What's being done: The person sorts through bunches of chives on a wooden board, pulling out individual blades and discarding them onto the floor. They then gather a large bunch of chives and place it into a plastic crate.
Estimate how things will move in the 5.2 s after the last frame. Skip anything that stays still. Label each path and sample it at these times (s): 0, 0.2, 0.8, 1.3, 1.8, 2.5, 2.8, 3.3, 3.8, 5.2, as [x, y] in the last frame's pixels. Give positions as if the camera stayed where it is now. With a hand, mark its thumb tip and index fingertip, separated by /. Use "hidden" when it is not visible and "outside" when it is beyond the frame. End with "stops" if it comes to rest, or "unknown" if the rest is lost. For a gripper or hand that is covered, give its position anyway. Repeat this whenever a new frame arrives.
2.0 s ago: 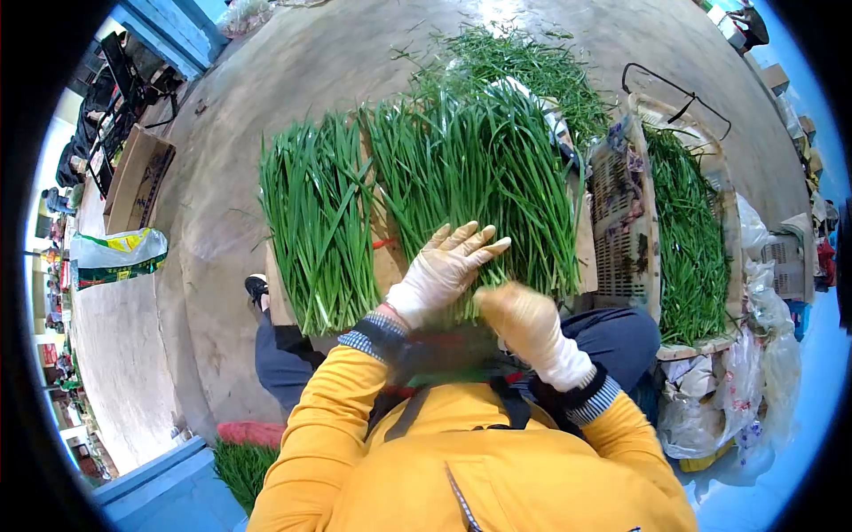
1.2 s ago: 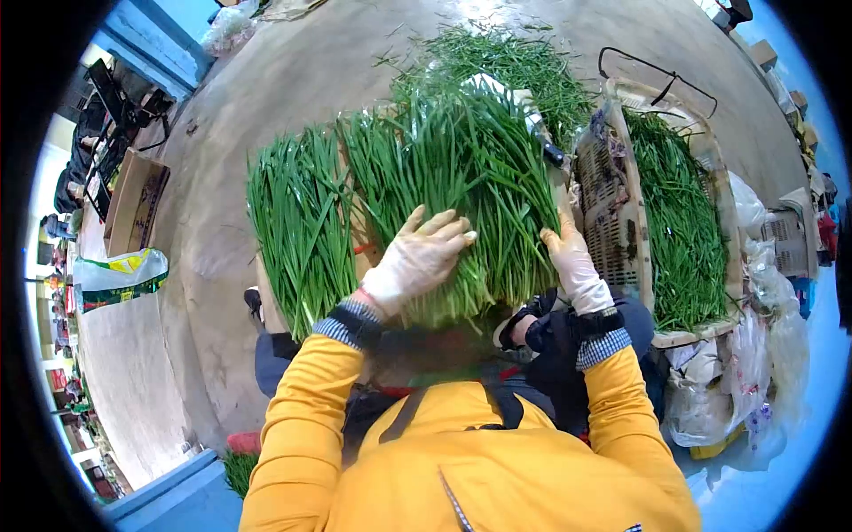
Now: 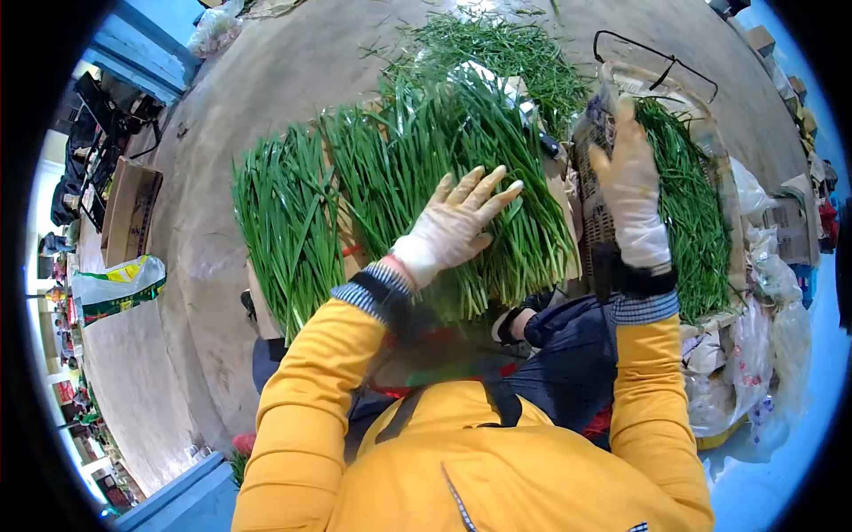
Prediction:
large bunch of green chives: [450, 193] [450, 193] [441, 202] [444, 195] [444, 195] [444, 195] [444, 195] [444, 195] [427, 197] [441, 187]
left hand: [485, 230]/[515, 184] [451, 240]/[464, 184] [427, 241]/[437, 186] [459, 230]/[494, 198] [447, 249]/[484, 216] [463, 238]/[483, 206] [476, 251]/[493, 213] [457, 243]/[447, 194] [401, 223]/[361, 196] [397, 237]/[351, 217]
right hand: [574, 152]/[599, 106] [512, 230]/[550, 169] [510, 224]/[545, 178] [487, 240]/[500, 245] [468, 305]/[459, 297] [534, 261]/[524, 258] [472, 347]/[452, 337] [538, 189]/[558, 158] [460, 220]/[489, 170] [449, 362]/[446, 358]

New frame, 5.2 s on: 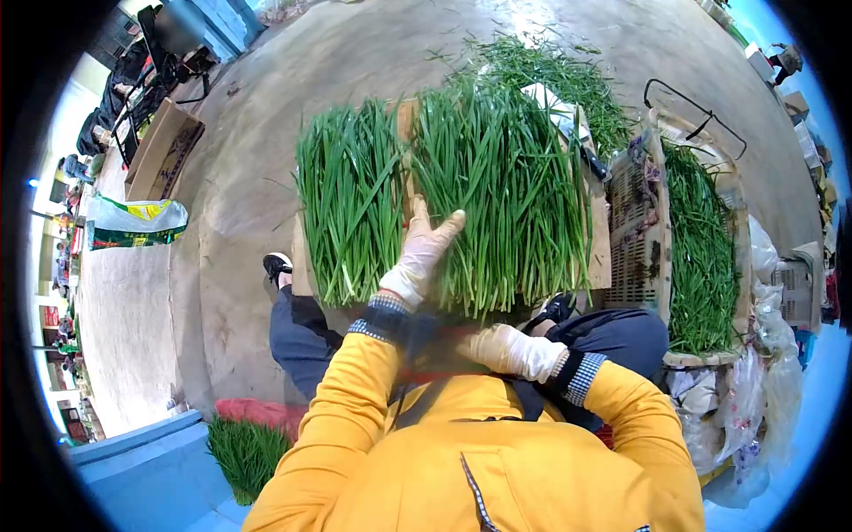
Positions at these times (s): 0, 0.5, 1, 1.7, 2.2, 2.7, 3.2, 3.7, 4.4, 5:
single long chive blade: hidden hidden hidden hidden hidden hidden hidden hidden [624, 151] [658, 114]
left hand: [466, 215]/[418, 192] [464, 218]/[411, 180] [516, 265]/[533, 245] [514, 269]/[536, 240] [515, 272]/[535, 242] [515, 269]/[536, 242] [515, 267]/[536, 241] [558, 261]/[584, 236] [556, 253]/[578, 228] [573, 294]/[600, 259]
right hand: [478, 348]/[475, 345] [509, 208]/[515, 209] [511, 192]/[511, 191] [566, 167]/[568, 155] [517, 175]/[518, 177] [522, 185]/[538, 189] [537, 159]/[545, 170] [548, 137]/[558, 136] [641, 104]/[629, 114] [679, 46]/[670, 56]

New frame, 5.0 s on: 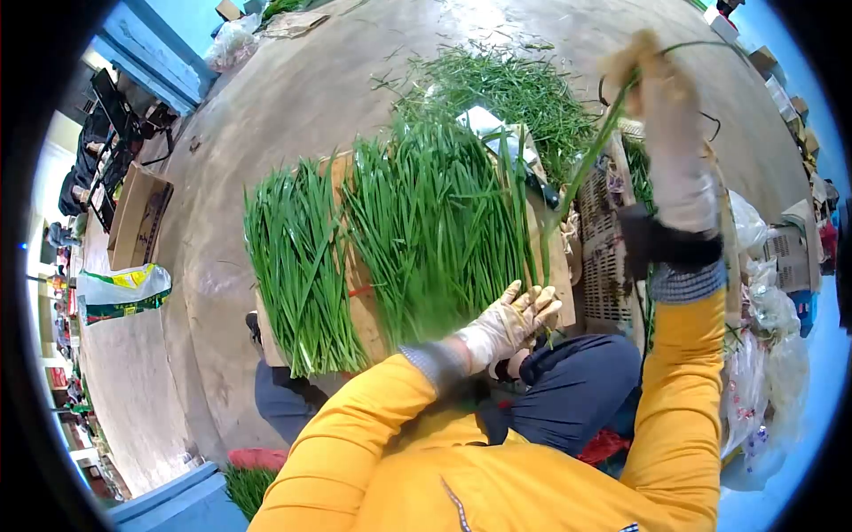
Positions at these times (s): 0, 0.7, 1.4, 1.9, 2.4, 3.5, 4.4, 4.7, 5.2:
left hand: [532, 339]/[558, 299] [491, 339]/[497, 296] [478, 336]/[482, 299] [489, 308]/[514, 279] [473, 302]/[496, 272] [502, 264]/[525, 235] stops
right hand: [616, 46]/[608, 60] [540, 223]/[535, 219] [482, 275]/[487, 259] [499, 354]/[490, 348] [509, 233]/[517, 210] [579, 254]/[579, 232] [566, 403]/[549, 399] [560, 235]/[551, 221] [525, 336]/[528, 335]

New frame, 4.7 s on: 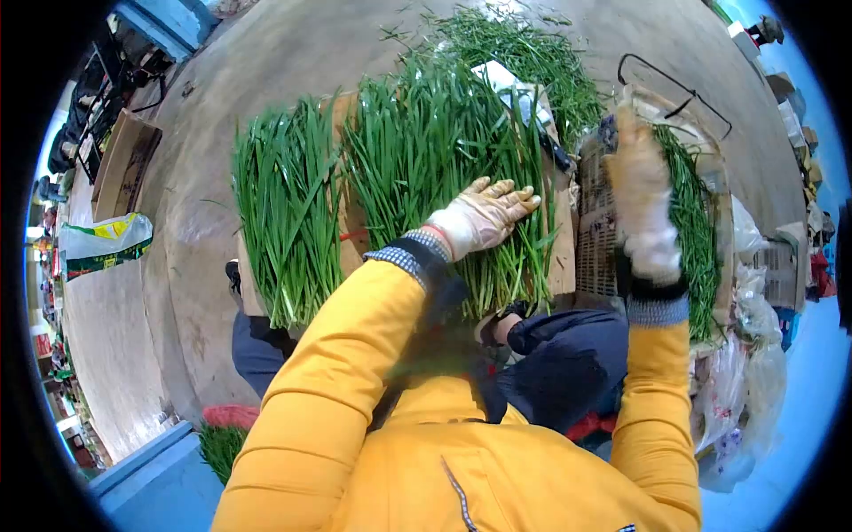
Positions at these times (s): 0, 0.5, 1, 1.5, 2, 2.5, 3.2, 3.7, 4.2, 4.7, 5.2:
large bunch of green chives: [449, 180] [449, 180] [449, 180] [449, 180] [449, 180] [449, 180] [449, 180] [436, 184] [446, 188] [440, 198] [440, 198]
left hand: [509, 221]/[534, 196] [509, 221]/[532, 196] [537, 229]/[565, 203] [525, 247]/[546, 222] [528, 246]/[546, 224] [535, 240]/[558, 216] [380, 259]/[346, 227] [434, 202]/[412, 183] [403, 214]/[382, 193] [407, 240]/[348, 209] [449, 242]/[430, 179]
right hand: [576, 195]/[569, 179] [526, 298]/[529, 297] [536, 286]/[536, 282] [556, 288]/[563, 291] [537, 298]/[540, 297] [638, 210]/[622, 194] [484, 347]/[481, 326] [452, 243]/[494, 181] [504, 239]/[540, 188] [518, 252]/[523, 231] [440, 281]/[446, 274]

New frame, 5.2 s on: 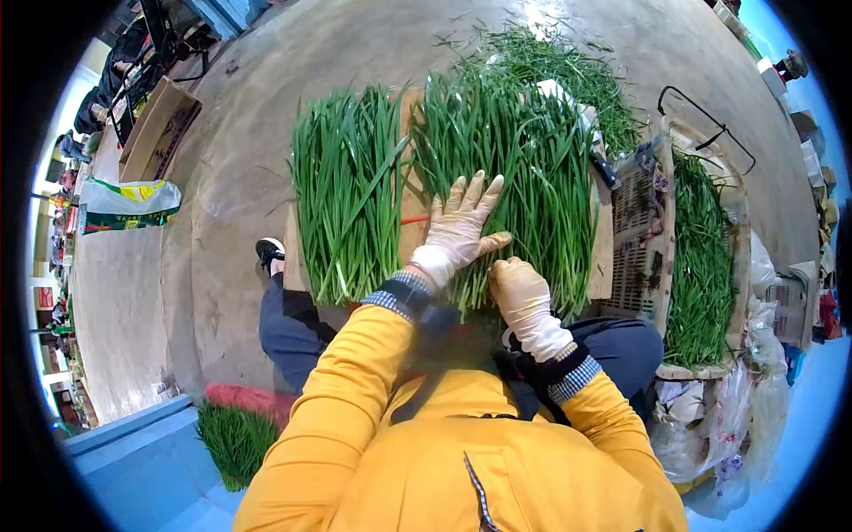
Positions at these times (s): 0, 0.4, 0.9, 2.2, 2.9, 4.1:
left hand: [508, 238]/[497, 177] [499, 209]/[460, 156] [476, 233]/[433, 189] [497, 189]/[452, 173] [462, 195]/[428, 180] [481, 245]/[468, 187]
right hand: [494, 274]/[499, 268] [600, 219]/[597, 211] [561, 223]/[559, 210] [546, 221]/[589, 183] [591, 221]/[606, 192] [475, 312]/[474, 307]

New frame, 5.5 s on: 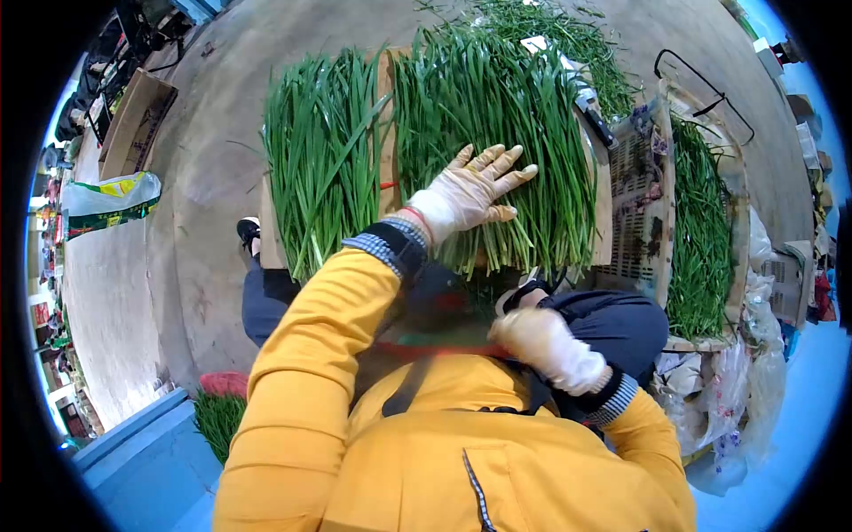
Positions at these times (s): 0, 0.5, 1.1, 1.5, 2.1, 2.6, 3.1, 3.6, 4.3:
left hand: [511, 210]/[532, 165] [532, 209]/[551, 166] [530, 211]/[550, 167] [529, 210]/[550, 167] [528, 211]/[550, 167] [528, 212]/[546, 168] [506, 136]/[514, 141] [479, 180]/[477, 175] [571, 187]/[596, 156]
right hand: [506, 329]/[509, 327] [525, 292]/[520, 286] [523, 266]/[522, 260] [512, 275]/[511, 267] [516, 296]/[522, 292] [717, 395]/[725, 353] [499, 223]/[505, 233] [617, 133]/[603, 124] [569, 247]/[565, 230]

